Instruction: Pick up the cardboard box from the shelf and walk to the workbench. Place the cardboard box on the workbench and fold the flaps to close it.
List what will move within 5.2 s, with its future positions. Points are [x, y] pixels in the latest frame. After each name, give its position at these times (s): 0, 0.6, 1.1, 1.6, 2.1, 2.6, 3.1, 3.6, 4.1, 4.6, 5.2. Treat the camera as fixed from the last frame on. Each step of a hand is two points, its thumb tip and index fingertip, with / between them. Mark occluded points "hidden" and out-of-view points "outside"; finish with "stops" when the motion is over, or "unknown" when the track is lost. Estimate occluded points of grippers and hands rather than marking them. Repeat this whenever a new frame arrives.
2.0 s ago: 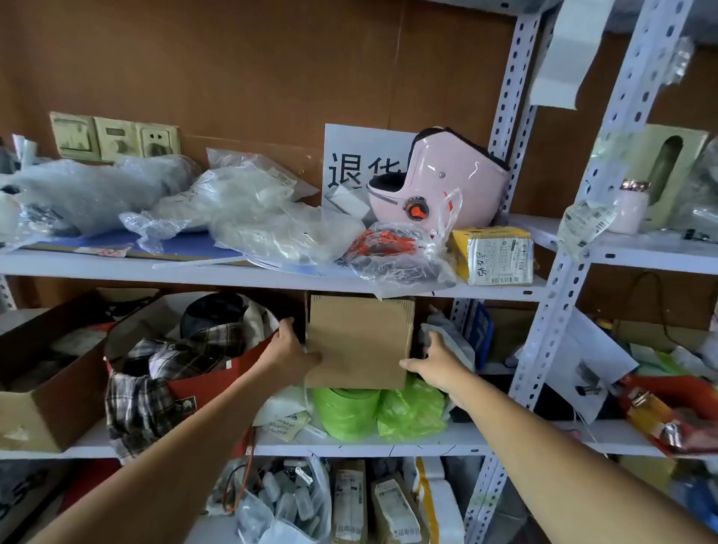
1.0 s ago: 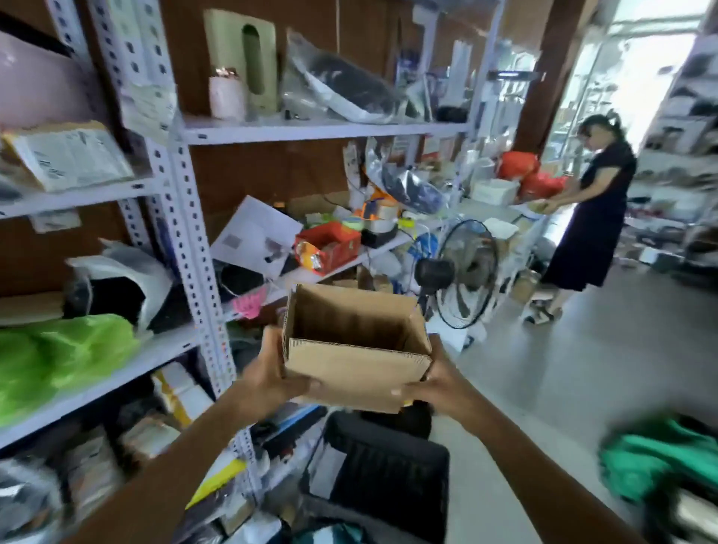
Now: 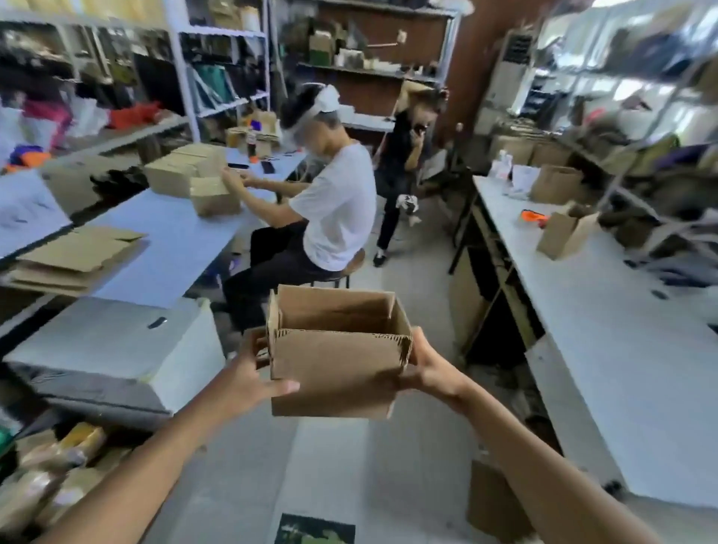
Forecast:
brown cardboard box: [337, 354] [476, 260] [503, 216] [557, 230] [595, 234] [606, 239] [607, 220] [605, 220] [611, 204] [617, 193] [598, 199]
orange and blue tape gun: [534, 218] [534, 218] [534, 218] [534, 218] [534, 218] [534, 218] [542, 212] [554, 196] [583, 126] stops
left hand: [304, 385]/[275, 333] [451, 255]/[443, 239] [476, 219]/[480, 206] [536, 226]/[551, 216] [574, 233]/[593, 217] [579, 231]/[596, 227] [526, 217]/[527, 215] [546, 215]/[552, 213] [591, 208]/[621, 193] [592, 201]/[619, 180] [593, 192]/[622, 178]
right hand: [394, 390]/[397, 349] [501, 287]/[515, 271] [510, 231]/[528, 223] [554, 241]/[583, 236] [591, 248]/[621, 244] [592, 250]/[630, 254] [606, 228]/[640, 217] [616, 226]/[614, 224] [621, 204]/[626, 208] [613, 200]/[625, 193] [631, 196]/[623, 201]

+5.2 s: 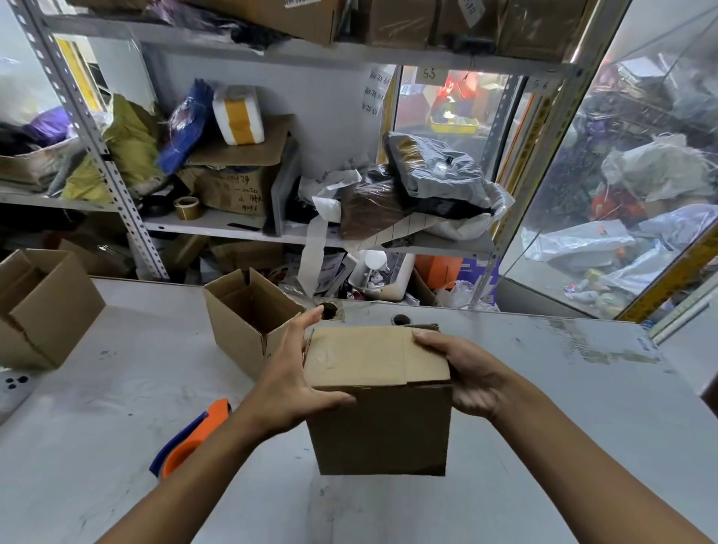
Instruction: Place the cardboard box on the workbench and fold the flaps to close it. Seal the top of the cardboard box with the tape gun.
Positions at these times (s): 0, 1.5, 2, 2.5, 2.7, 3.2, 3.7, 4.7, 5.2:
brown cardboard box: [379, 398] [372, 353] [385, 367] [388, 358] [386, 358] [368, 366] [372, 376] [405, 351] [405, 351]
orange and blue tape gun: [191, 441] [191, 441] [191, 441] [191, 441] [191, 441] [191, 441] [191, 441] [341, 342] [413, 340]
left hand: [357, 401]/[326, 308] [338, 345]/[324, 301] [351, 378]/[338, 302] [351, 372]/[341, 295] [351, 369]/[339, 289] [347, 380]/[325, 307] [335, 396]/[351, 352] [356, 370]/[360, 336] [367, 343]/[377, 344]
right hand: [409, 335]/[394, 347] [414, 331]/[402, 336] [420, 314]/[398, 317] [424, 302]/[404, 309] [422, 300]/[408, 306] [404, 347]/[402, 339] [390, 363]/[413, 331] [367, 368]/[349, 352] [434, 343]/[410, 339]

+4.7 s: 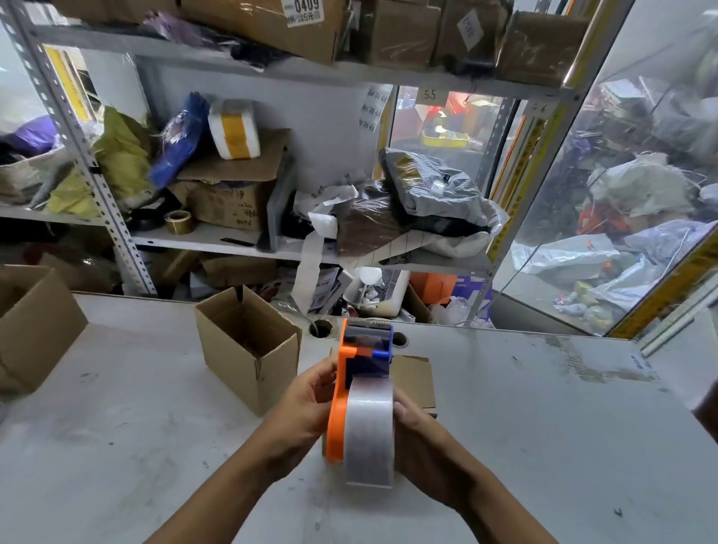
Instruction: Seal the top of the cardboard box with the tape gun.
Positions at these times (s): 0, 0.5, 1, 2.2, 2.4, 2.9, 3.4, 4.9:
brown cardboard box: [413, 384] [413, 384] [413, 384] [384, 397] [383, 397] [383, 398] [378, 405] [378, 405]
orange and blue tape gun: [362, 402] [427, 401] [421, 405] [402, 425] [404, 425] [415, 444] [413, 434] [434, 457]
left hand: [360, 401]/[364, 364] [370, 371]/[381, 372] [405, 391]/[404, 372] [384, 405]/[375, 350] [383, 406]/[375, 349] [380, 406]/[375, 343] [408, 369]/[416, 379] [394, 370]/[392, 373]
right hand: [376, 406]/[352, 381] [443, 375]/[416, 367] [427, 391]/[431, 371] [396, 405]/[394, 417] [401, 405]/[398, 424] [412, 438]/[409, 437] [411, 453]/[415, 399] [419, 466]/[427, 420]

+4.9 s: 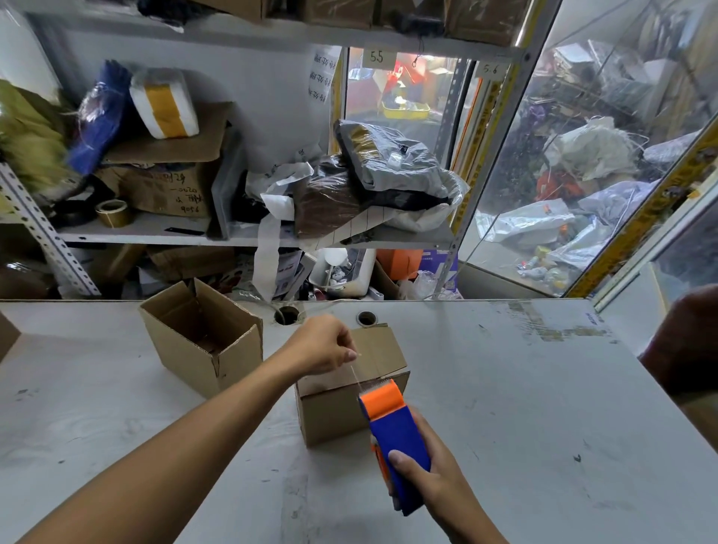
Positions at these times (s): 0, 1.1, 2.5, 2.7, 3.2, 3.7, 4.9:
brown cardboard box: [348, 387] [348, 387] [355, 382] [360, 384] [356, 384] [352, 377] [362, 366]
orange and blue tape gun: [395, 443] [376, 473] [383, 489] [381, 483] [370, 467] [397, 485] [407, 447]
left hand: [358, 355]/[355, 357] [349, 357]/[348, 337] [355, 383]/[348, 355] [359, 397]/[348, 357] [356, 399]/[346, 367] [354, 411]/[348, 376] [385, 364]/[390, 334]
right hand: [386, 449]/[392, 402] [362, 491]/[373, 444] [355, 511]/[374, 485] [363, 495]/[371, 476] [358, 425]/[358, 424] [384, 466]/[394, 471] [394, 455]/[399, 413]

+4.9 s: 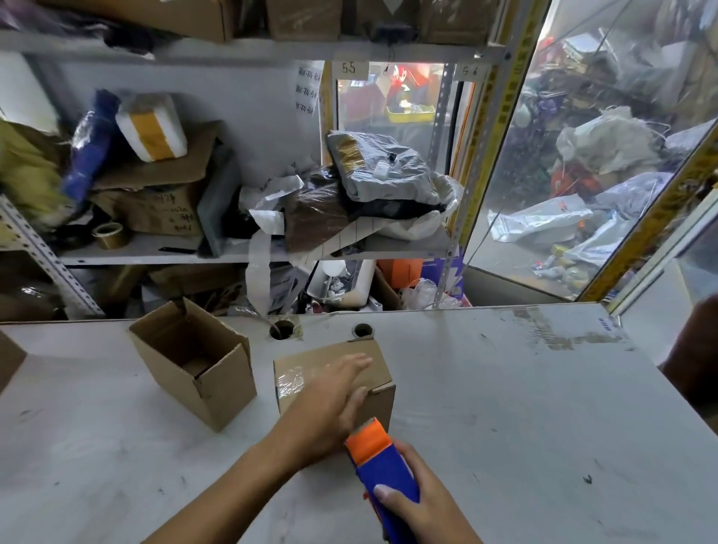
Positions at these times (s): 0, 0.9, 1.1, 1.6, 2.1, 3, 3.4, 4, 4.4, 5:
brown cardboard box: [334, 390] [333, 401] [333, 401] [333, 401] [333, 401] [333, 401] [333, 401] [345, 405] [344, 401] [341, 407]
orange and blue tape gun: [384, 477] [368, 472] [363, 478] [359, 487] [368, 454] [375, 479] [379, 483] [376, 480] [377, 473] [379, 489]
left hand: [363, 386]/[369, 354] [347, 415]/[355, 418] [341, 415]/[350, 423] [339, 429]/[345, 437] [352, 388]/[352, 387] [337, 361]/[339, 361] [339, 356]/[339, 356] [341, 361]/[337, 325] [359, 412]/[348, 369] [355, 410]/[351, 370]
right hand: [369, 486]/[377, 438] [353, 492]/[367, 417] [347, 497]/[364, 422] [343, 509]/[360, 429] [358, 453]/[365, 415] [363, 475]/[368, 450] [365, 477]/[372, 454] [363, 473]/[372, 453] [364, 467]/[372, 448] [367, 480]/[372, 463]

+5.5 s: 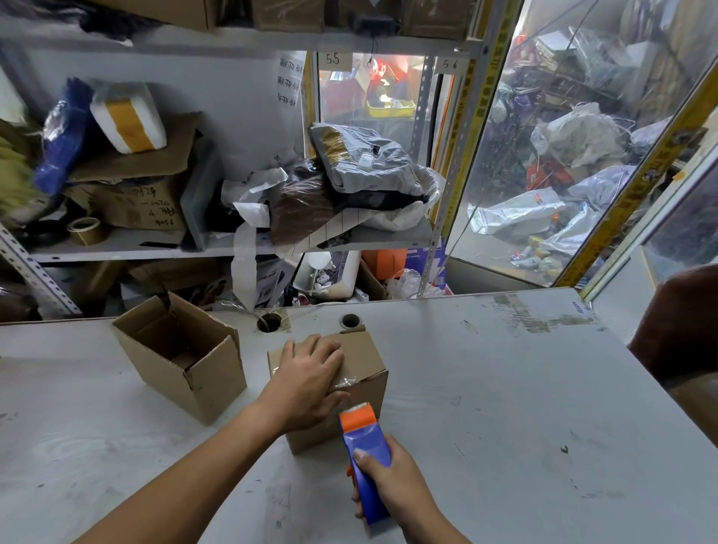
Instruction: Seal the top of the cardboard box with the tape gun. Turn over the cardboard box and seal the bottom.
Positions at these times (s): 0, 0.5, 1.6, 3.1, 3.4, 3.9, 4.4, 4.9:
brown cardboard box: [333, 388] [329, 396] [330, 400] [322, 389] [313, 351] [310, 372] [310, 392] [300, 418]
orange and blue tape gun: [367, 458] [368, 474] [366, 499] [403, 426] [419, 471] stops
left hand: [348, 394]/[340, 357] [350, 395]/[336, 358] [348, 405]/[339, 365] [350, 385]/[323, 320] [280, 314]/[285, 313] [284, 323]/[319, 335] [292, 346]/[306, 335] [278, 289]/[276, 322]
right hand: [355, 449]/[357, 443] [355, 466]/[357, 467] [339, 441]/[333, 445] [402, 433]/[418, 398] [375, 372]/[377, 344] [346, 361]/[360, 317] [339, 296]/[336, 290] [321, 276]/[343, 319]

